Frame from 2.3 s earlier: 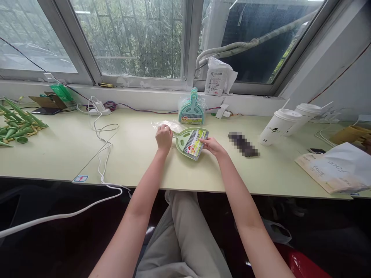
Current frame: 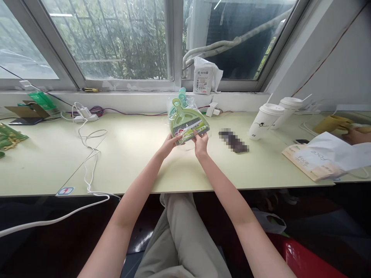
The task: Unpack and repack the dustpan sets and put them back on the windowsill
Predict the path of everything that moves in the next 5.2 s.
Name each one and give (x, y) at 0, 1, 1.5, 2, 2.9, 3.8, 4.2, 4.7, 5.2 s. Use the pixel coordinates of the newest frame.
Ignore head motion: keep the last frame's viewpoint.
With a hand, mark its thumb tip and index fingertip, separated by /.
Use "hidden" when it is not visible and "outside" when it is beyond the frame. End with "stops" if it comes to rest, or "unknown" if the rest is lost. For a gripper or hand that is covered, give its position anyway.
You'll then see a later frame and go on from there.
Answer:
light green dustpan: (187, 123) (177, 129) (180, 129) (186, 122) (180, 113) (181, 113) (181, 113) (180, 114) (171, 132)
small green hand brush: (187, 124) (177, 129) (180, 131) (186, 124) (180, 116) (181, 115) (181, 115) (180, 116) (171, 133)
colorful label card: (191, 131) (178, 135) (181, 141) (186, 133) (180, 122) (180, 122) (180, 122) (179, 122) (173, 141)
clear plastic bag: (185, 119) (176, 128) (180, 127) (186, 119) (180, 111) (181, 111) (181, 111) (181, 112) (171, 130)
left hand: (182, 135)/(182, 130) (169, 138)/(170, 136) (174, 139)/(174, 134) (176, 131)/(174, 134) (171, 122)/(168, 117) (164, 139)/(165, 134) (166, 137)/(167, 134) (161, 133)/(162, 131) (151, 122)/(160, 123)
right hand: (194, 129)/(198, 126) (191, 133)/(190, 133) (191, 138)/(193, 130) (196, 132)/(199, 128) (190, 124)/(195, 114) (197, 135)/(192, 135) (197, 130)/(196, 127) (192, 124)/(192, 123) (186, 135)/(185, 133)

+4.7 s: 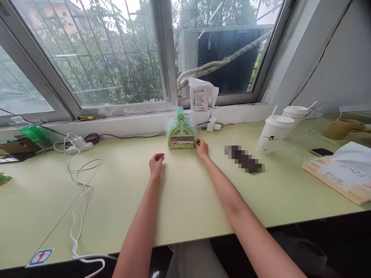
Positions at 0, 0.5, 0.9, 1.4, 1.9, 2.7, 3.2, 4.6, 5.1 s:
light green dustpan: (181, 134) (174, 156) (178, 158) (172, 157) (181, 153) (181, 153) (189, 152) (192, 162) (180, 162)
small green hand brush: (181, 137) (174, 158) (178, 158) (172, 156) (183, 152) (182, 154) (190, 153) (185, 167) (208, 164)
colorful label card: (181, 144) (177, 167) (182, 168) (177, 164) (191, 160) (191, 160) (199, 157) (228, 154) (228, 154)
clear plastic bag: (181, 133) (174, 155) (180, 157) (174, 156) (186, 156) (187, 159) (139, 179) stops
left hand: (163, 158)/(164, 155) (150, 149)/(161, 148) (163, 153)/(173, 155) (163, 155)/(164, 155) (166, 156)/(169, 156) (160, 152)/(163, 152) unknown
right hand: (195, 144)/(195, 142) (191, 157)/(189, 156) (195, 158)/(193, 157) (181, 165)/(184, 172) (191, 155)/(192, 156) (191, 155)/(195, 154) (199, 154)/(202, 152) (187, 158)/(187, 156) (204, 143)/(201, 150)

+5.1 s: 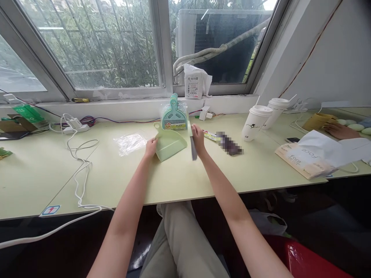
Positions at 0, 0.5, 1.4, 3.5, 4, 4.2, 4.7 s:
light green dustpan: (170, 144) (162, 151) (188, 149) (163, 141) (166, 136) (166, 136) (171, 139)
small green hand brush: (193, 144) (196, 151) (187, 152) (163, 143) (167, 136) (166, 136) (172, 138)
colorful label card: (212, 137) (212, 137) (212, 137) (183, 137) (171, 142) (171, 142) (176, 140)
left hand: (160, 138)/(162, 142) (152, 142)/(152, 144) (170, 148)/(174, 140) (160, 140)/(157, 137) (167, 143)/(162, 134) (167, 143)/(162, 134) (150, 136)/(150, 135)
right hand: (191, 127)/(188, 133) (195, 142)/(197, 142) (182, 147)/(182, 146) (183, 138)/(183, 135) (169, 146)/(167, 138) (170, 144)/(169, 136) (178, 142)/(180, 139)

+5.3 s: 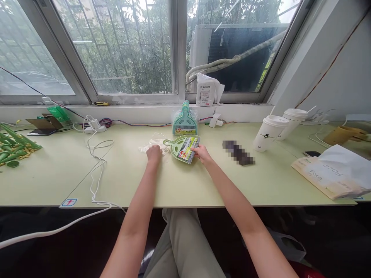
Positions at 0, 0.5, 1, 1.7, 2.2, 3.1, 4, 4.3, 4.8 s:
light green dustpan: (183, 148) (182, 147) (184, 138) (187, 133) (189, 131) (191, 129) (187, 131) (190, 130) (189, 129)
small green hand brush: (184, 148) (183, 146) (185, 138) (188, 134) (190, 131) stops
colorful label card: (190, 148) (188, 148) (189, 142) (193, 139) (195, 136) (195, 137) (194, 136) (198, 137) (195, 138)
clear plastic bag: (152, 147) (161, 136) (169, 121) (183, 126) (187, 125) (189, 125) (185, 126) (189, 126) (189, 125)
left hand: (161, 150)/(160, 150) (163, 143)/(164, 144) (161, 133)/(149, 128) (182, 141)/(186, 140) (186, 143)/(190, 142) (186, 142)/(170, 129) (183, 144)/(187, 139) (188, 146)/(191, 138) (183, 138)/(187, 136)
right hand: (191, 148)/(192, 145) (189, 147)/(190, 145) (189, 142)/(191, 141) (192, 140)/(194, 139) (194, 138)/(196, 137) (195, 139)/(197, 137) (190, 141)/(192, 140) (194, 140)/(197, 139) (194, 138)/(196, 137)

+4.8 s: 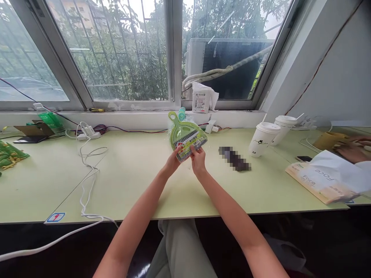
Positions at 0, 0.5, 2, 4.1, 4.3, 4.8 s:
light green dustpan: (185, 136) (183, 138) (178, 145) (145, 125) stops
small green hand brush: (187, 137) (183, 140) (179, 146) (145, 126) stops
colorful label card: (191, 145) (187, 146) (181, 152) (146, 131) stops
clear plastic bag: (185, 133) (182, 136) (178, 143) (145, 124) stops
left hand: (179, 145)/(184, 143) (180, 149)/(178, 146) (176, 154)/(175, 151) unknown
right hand: (190, 146)/(192, 144) (188, 148)/(190, 147) (193, 149)/(194, 147) (155, 129)/(160, 126) (149, 134)/(150, 130) (191, 154)/(190, 146)

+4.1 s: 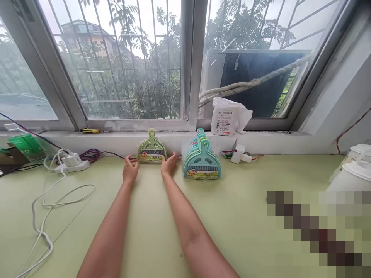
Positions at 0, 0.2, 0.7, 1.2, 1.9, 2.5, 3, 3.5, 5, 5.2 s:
right hand: (165, 156)/(172, 152) (158, 167)/(159, 160) (240, 223)/(236, 207) (285, 216)/(299, 194) (284, 212)/(303, 199) (339, 209)/(308, 211) (336, 212)/(307, 217) (327, 212)/(304, 218) stops

